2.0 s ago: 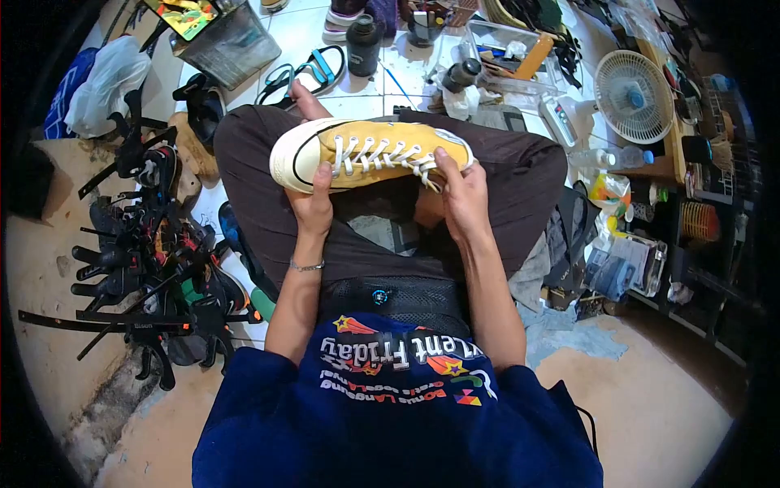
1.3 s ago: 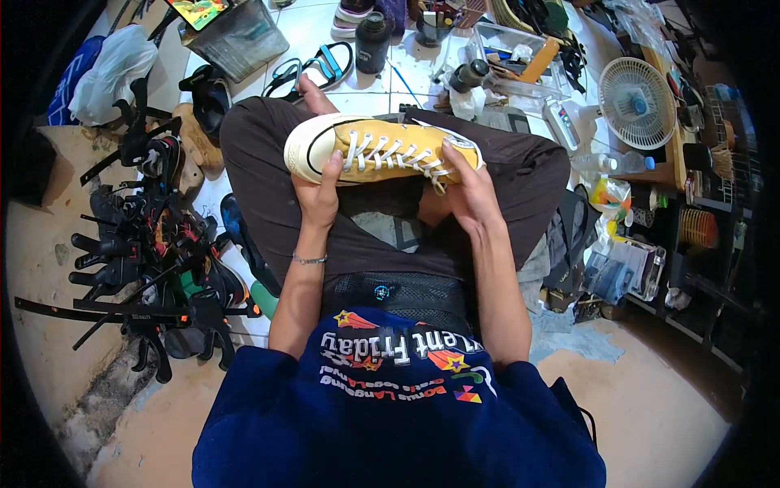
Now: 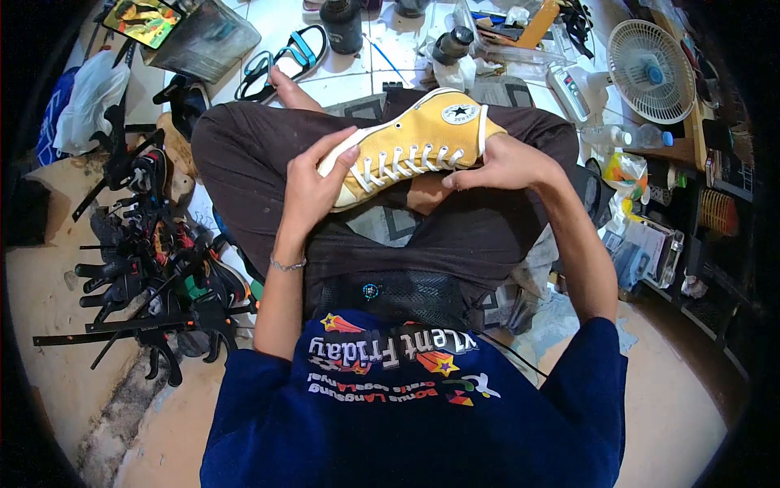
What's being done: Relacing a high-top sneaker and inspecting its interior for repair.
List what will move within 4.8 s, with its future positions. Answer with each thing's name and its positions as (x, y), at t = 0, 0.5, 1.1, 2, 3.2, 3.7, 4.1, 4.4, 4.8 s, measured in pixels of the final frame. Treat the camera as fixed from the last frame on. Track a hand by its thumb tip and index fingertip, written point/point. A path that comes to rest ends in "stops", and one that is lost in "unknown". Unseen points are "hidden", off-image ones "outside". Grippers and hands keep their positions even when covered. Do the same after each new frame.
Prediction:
yellow high-top sneaker: (405, 149) (404, 156) (387, 184) stops
white threaded shoelace: (405, 165) (405, 165) (405, 165) (369, 190) (330, 219) (346, 197) (354, 203) (370, 151) (384, 140)
left hand: (355, 149)/(353, 133) (352, 157)/(353, 146) (340, 194)/(335, 174) (350, 197)/(348, 193) (273, 230)/(290, 216) (315, 190)/(335, 159) (394, 117)/(413, 107) (332, 108)/(349, 102) (256, 130)/(263, 130)
right hand: (450, 182)/(443, 146) (447, 179)/(464, 164) (432, 150)/(412, 116) (390, 244)/(394, 230) (372, 201)/(373, 180) (388, 188)/(391, 168) (397, 181)/(399, 158) (449, 161)/(453, 159) (552, 168)/(535, 168)

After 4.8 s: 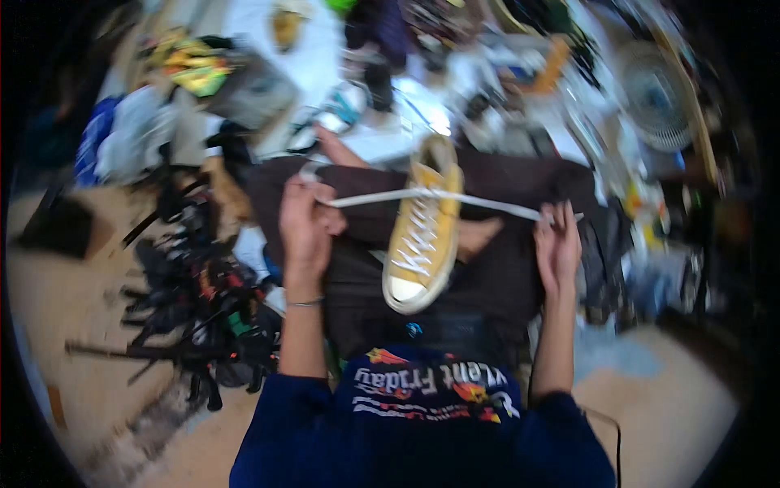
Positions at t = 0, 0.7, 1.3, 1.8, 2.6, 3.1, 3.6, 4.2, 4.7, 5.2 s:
white threaded shoelace: (427, 198) (435, 208) (435, 200) (439, 205) (440, 205) (441, 208) (439, 206) (442, 207) (441, 195) (442, 197)
left hand: (311, 184)/(317, 185) (434, 197)/(425, 186) (413, 195)/(404, 193) (430, 199)/(438, 192) (442, 182)/(447, 170) (445, 191)/(443, 180) (447, 188)/(437, 172) (444, 196)/(453, 179) (445, 192)/(439, 172) (449, 184)/(443, 174)
right hand: (571, 210)/(557, 212) (448, 216)/(454, 204) (473, 205)/(475, 215) (469, 191)/(452, 184) (462, 177)/(461, 163) (461, 176)/(459, 166) (456, 196)/(449, 178) (460, 175)/(456, 173) (457, 182)/(458, 170) (461, 184)/(461, 165)

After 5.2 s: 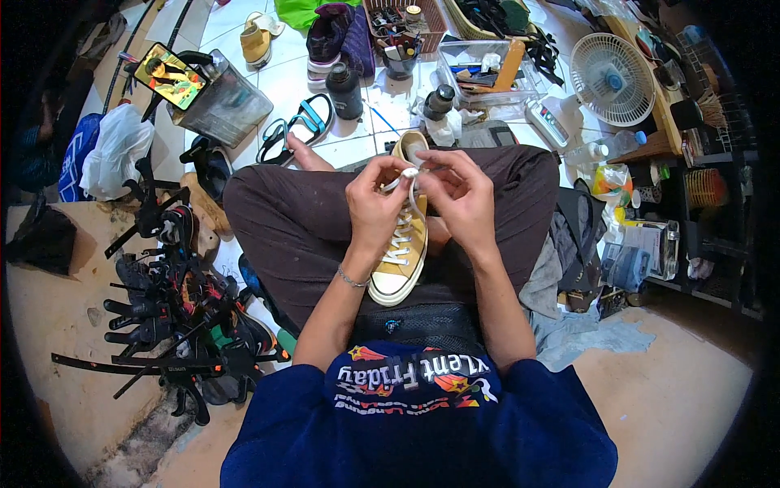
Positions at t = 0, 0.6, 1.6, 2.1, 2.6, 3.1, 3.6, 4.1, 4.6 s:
yellow high-top sneaker: (401, 229) (401, 229) (401, 229) (401, 229) (401, 229) (401, 229) (396, 224) (440, 206) (398, 223)
left hand: (413, 177)/(406, 168) (412, 183)/(403, 171) (377, 182)/(375, 184) (385, 186)/(386, 176) (378, 189)/(375, 184) (374, 183)/(370, 178) (343, 223)/(345, 213) (375, 205)/(373, 177) (388, 203)/(384, 174)
right hand: (423, 173)/(422, 156) (421, 173)/(421, 177) (443, 183)/(441, 183) (436, 196)/(437, 180) (443, 198)/(447, 192) (441, 201)/(441, 190) (430, 183)/(423, 168) (489, 181)/(495, 166) (431, 209)/(436, 181)

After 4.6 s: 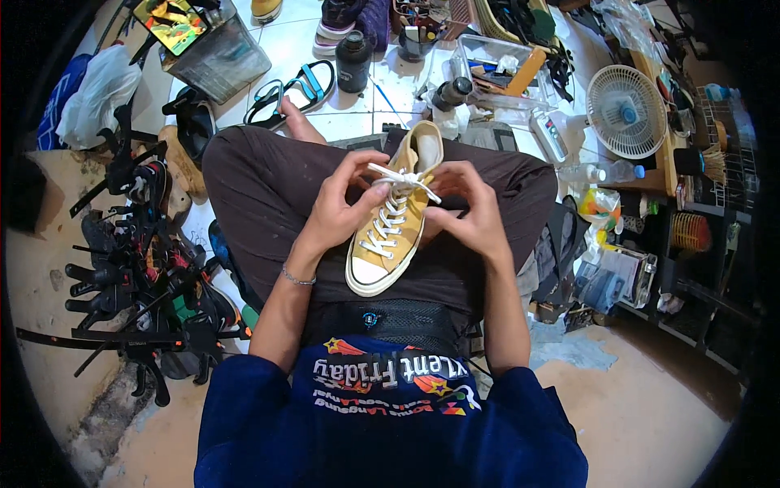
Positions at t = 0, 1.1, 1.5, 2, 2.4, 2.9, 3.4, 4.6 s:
yellow high-top sneaker: (394, 213) (396, 216) (396, 216) (396, 216) (401, 209) (483, 71) (518, 27) (518, 30)
yellow high-top sneaker: (267, 9) (267, 9) (267, 9) (267, 9) (267, 9) (267, 9) outside (408, 228)
white threaded shoelace: (403, 183) (415, 196) (420, 188) (441, 208) (520, 21) stops
left hand: (384, 190)/(385, 158) (393, 182)/(387, 173) (404, 173)/(393, 163) (411, 187)/(405, 178) (391, 260)/(372, 200) (394, 142)/(388, 95) (275, 1)/outside (347, 254)/(346, 249)
right hand: (430, 204)/(439, 175) (449, 213)/(460, 205) (437, 205)/(440, 200) (467, 224)/(472, 217) (414, 249)/(427, 237) (511, 120)/(506, 106) (530, 54)/(536, 59) (648, 225)/(663, 161)

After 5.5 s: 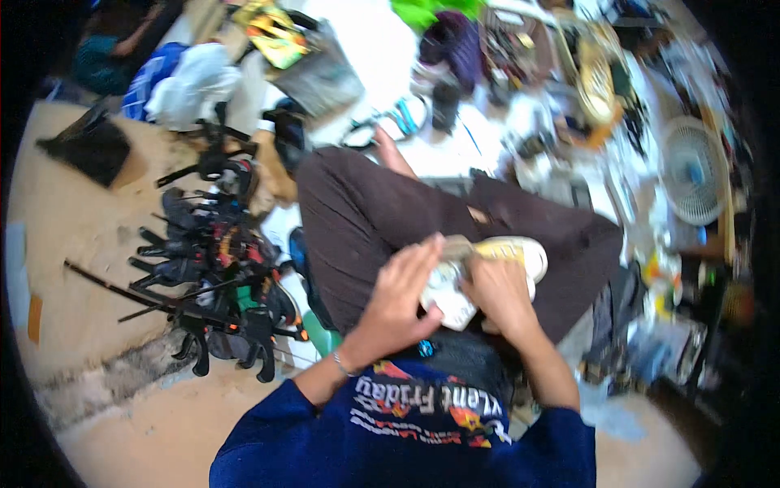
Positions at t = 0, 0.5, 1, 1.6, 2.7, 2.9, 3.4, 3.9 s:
yellow high-top sneaker: (485, 271) (478, 271) (439, 246) (451, 263) (465, 262) (460, 259) (466, 259) (469, 257)
long white shoelace: hidden (538, 279) (516, 336) (565, 355) (515, 314) stops
small clear plastic packet: hidden (565, 273) (627, 370) hidden hidden hidden (486, 237) (497, 234)
left hand: (432, 303)/(438, 243) (419, 268)/(438, 252) (458, 154)/(456, 169) (486, 186)/(494, 198) (437, 275)/(439, 254) (436, 274)/(438, 255) (444, 289)/(447, 246) (442, 268)/(445, 245)
right hand: (462, 284)/(474, 273) (582, 278)/(581, 265) (637, 328)/(634, 324) unknown

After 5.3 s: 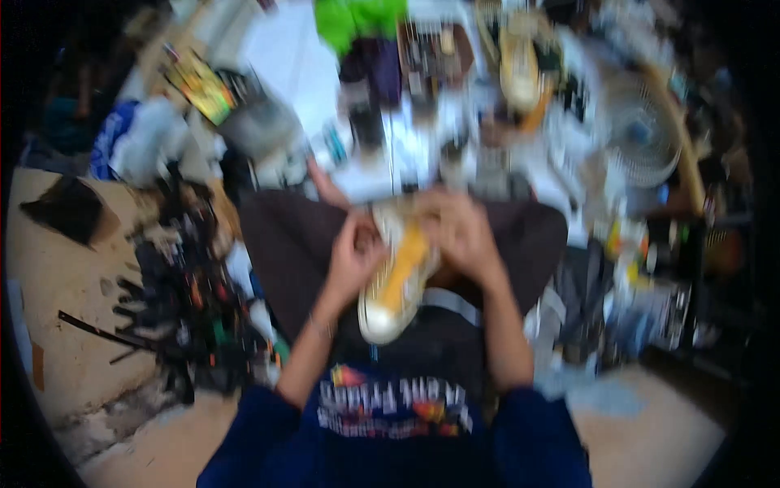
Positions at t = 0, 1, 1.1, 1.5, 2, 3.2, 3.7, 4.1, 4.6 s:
yellow high-top sneaker: (399, 271) (412, 253) stops
long white shoelace: (453, 303) (393, 358) (397, 351) (476, 336) (473, 281) (400, 321) (411, 313) (416, 333) (362, 351)
left hand: (390, 248)/(378, 222) (393, 338)/(407, 295) (389, 352)/(409, 320) (387, 346)/(399, 346) (145, 218)/(155, 229) (138, 231)/(145, 229) (228, 177)/(238, 182) (276, 234)/(283, 222) (174, 288)/(176, 278)
right hand: (424, 227)/(428, 212) (401, 338)/(406, 341) (403, 335)/(408, 344) (379, 329)/(386, 326) (660, 304)/(655, 302) (671, 350)/(664, 367) (663, 304)/(656, 313) (594, 286)/(586, 288) (575, 278)/(573, 286)

